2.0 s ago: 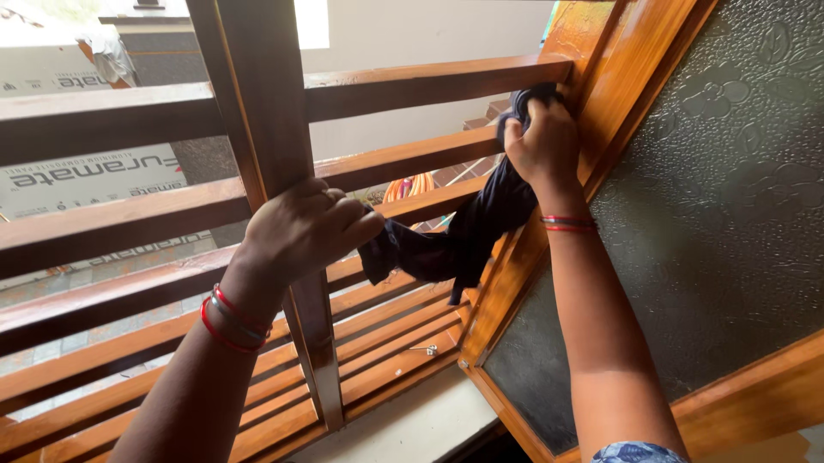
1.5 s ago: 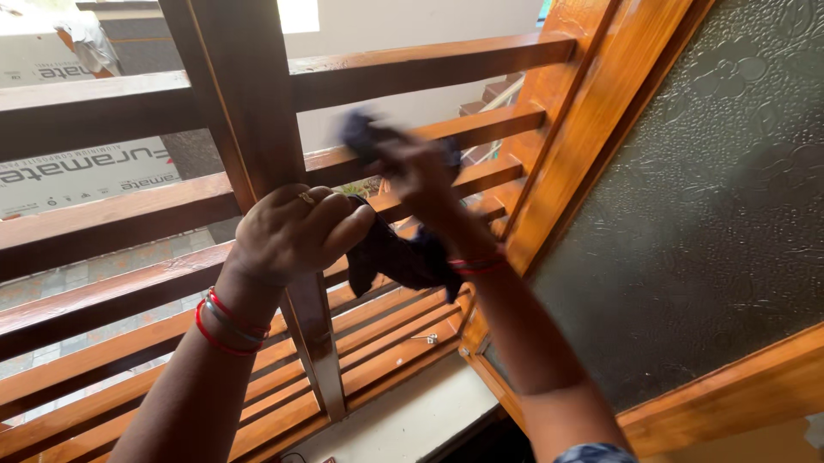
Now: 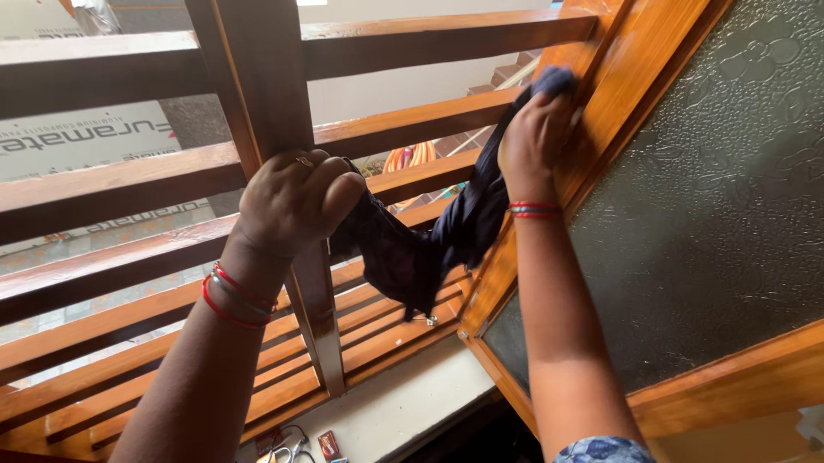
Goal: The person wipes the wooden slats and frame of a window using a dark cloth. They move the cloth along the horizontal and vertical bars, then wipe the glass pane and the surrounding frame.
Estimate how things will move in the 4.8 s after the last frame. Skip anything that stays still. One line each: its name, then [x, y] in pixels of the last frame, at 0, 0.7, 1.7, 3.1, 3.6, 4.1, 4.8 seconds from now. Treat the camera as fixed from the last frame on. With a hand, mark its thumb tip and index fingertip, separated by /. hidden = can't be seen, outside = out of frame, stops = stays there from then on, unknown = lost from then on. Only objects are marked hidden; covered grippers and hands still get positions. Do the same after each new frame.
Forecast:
dark navy cloth: [438, 242] [427, 264] [359, 253] [420, 266] [395, 271] [387, 274] [352, 330]
left hand: [351, 165]/[342, 186] [355, 161]/[348, 179] [352, 159]/[344, 176] [359, 154]/[347, 178] [365, 155]/[352, 176] [347, 159]/[335, 181] [326, 266]/[318, 283]
right hand: [529, 105]/[544, 97] [517, 126]/[515, 128] [358, 218]/[357, 208] [505, 122]/[519, 101] [479, 189]/[482, 181] [449, 211]/[443, 191] [369, 307]/[351, 285]

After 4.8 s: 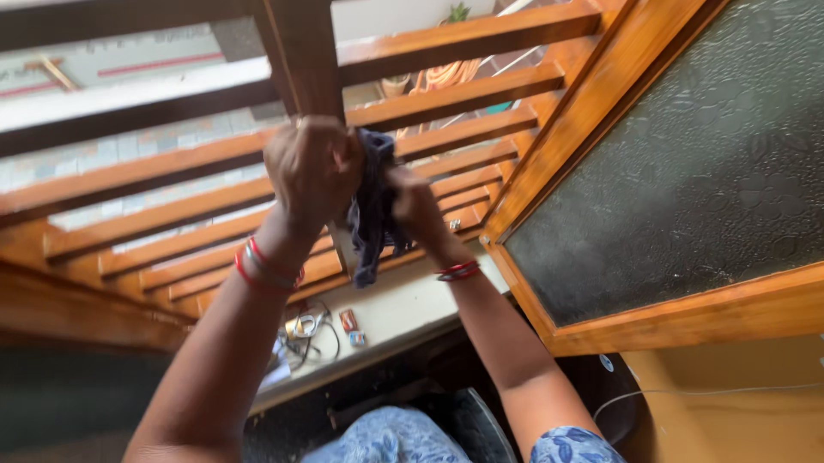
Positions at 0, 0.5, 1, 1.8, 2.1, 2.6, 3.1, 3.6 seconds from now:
dark navy cloth: [372, 203] [462, 350] [445, 325] hidden hidden hidden [356, 262] [379, 265]
left hand: [350, 129]/[342, 140] [417, 388]/[430, 296] [447, 320]/[435, 264] [305, 32]/[265, 5] [303, 74]/[259, 37] [299, 89]/[270, 41] [361, 184]/[353, 177] [346, 170]/[351, 169]
right hand: [390, 193]/[373, 170] [499, 302]/[468, 282] [495, 343]/[543, 265] unknown

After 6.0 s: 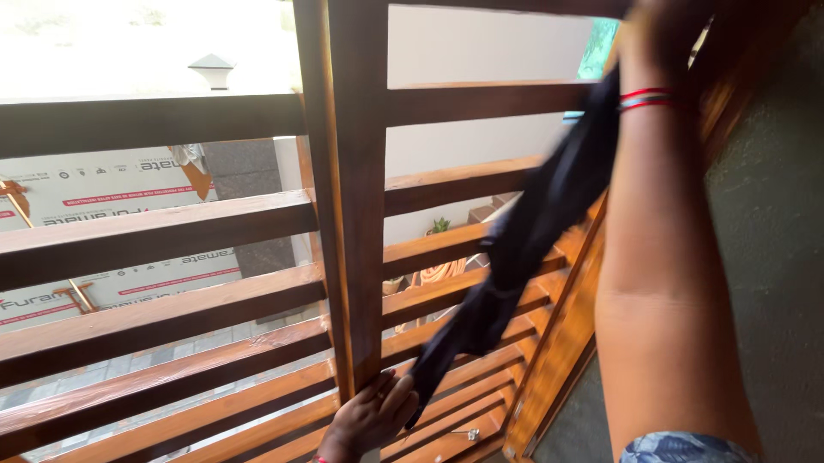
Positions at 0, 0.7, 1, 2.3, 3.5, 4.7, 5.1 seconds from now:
dark navy cloth: hidden hidden [601, 370] [621, 409] outside [741, 337] [666, 287]
left hand: [410, 396]/[406, 394] [398, 397]/[393, 397] [406, 393]/[399, 400] outside/[524, 411] outside/[595, 429] [637, 367]/[628, 314] [600, 310]/[613, 283]

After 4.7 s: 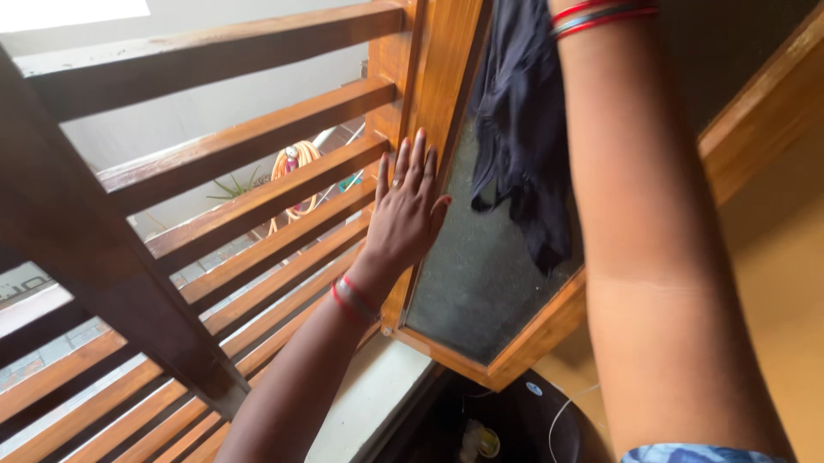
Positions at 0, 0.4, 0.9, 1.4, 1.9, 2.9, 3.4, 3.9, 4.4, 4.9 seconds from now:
dark navy cloth: [524, 129] [455, 99] [476, 14] outside outside outside [587, 80] [617, 118] outside [444, 36]
left hand: [452, 197]/[431, 145] [409, 151]/[411, 114] [436, 176]/[416, 90] [392, 129]/[362, 77] outside outside outside outside outside [378, 24]/outside
right hand: [495, 23]/outside [454, 21]/outside unknown

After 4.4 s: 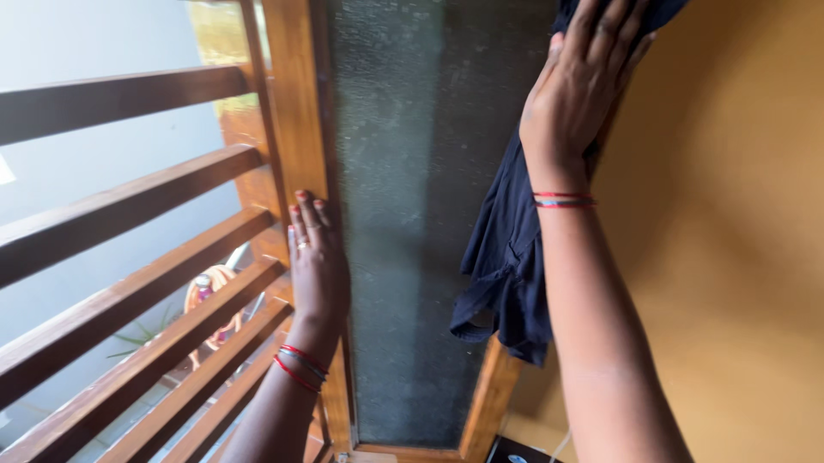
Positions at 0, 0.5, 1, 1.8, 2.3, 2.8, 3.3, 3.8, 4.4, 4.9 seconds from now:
dark navy cloth: [512, 238] [381, 277] [397, 397] [477, 330] [521, 392] outside [485, 423] outside outside outside
left hand: [320, 242]/[314, 198] [329, 258]/[325, 212] [333, 381]/[303, 336] [449, 442]/[396, 377] outside/[488, 456] outside outside outside outside outside
right hand: [555, 46]/outside [326, 88]/[304, 50] [331, 335]/[314, 315] [467, 287]/[465, 280] [548, 291]/[547, 287] outside/[479, 446] [498, 336]/[492, 318] unknown

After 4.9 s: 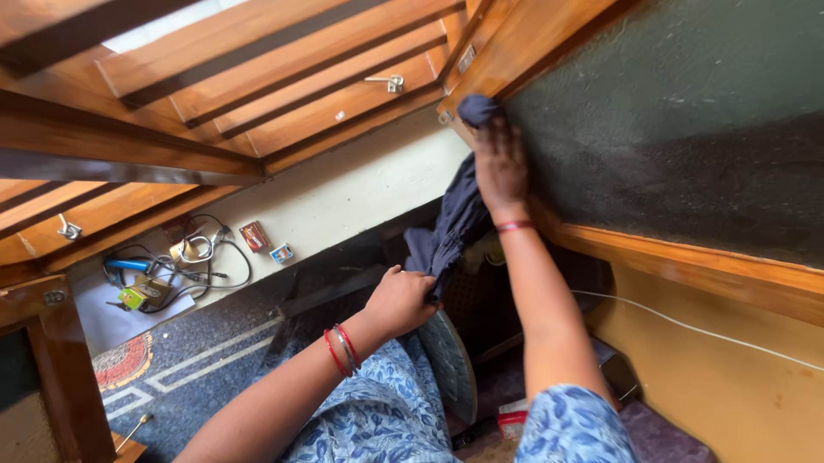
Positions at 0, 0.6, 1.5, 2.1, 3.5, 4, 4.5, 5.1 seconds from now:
dark navy cloth: [457, 212] [448, 235] [455, 239] [450, 241] [463, 255] [614, 244] [749, 400] [462, 351]
left hand: [437, 308]/[426, 295] [418, 305]/[407, 293] [426, 310]/[421, 298] [428, 326]/[430, 310] [431, 332]/[436, 314] [480, 340]/[479, 323] [483, 339]/[487, 297] [447, 391]/[433, 309]
right hand: [484, 146]/[483, 120] [468, 185]/[467, 165] [497, 190]/[498, 165] [490, 168]/[498, 143] [561, 248]/[562, 236] [769, 274]/[770, 247] outside [509, 407]/[491, 316]

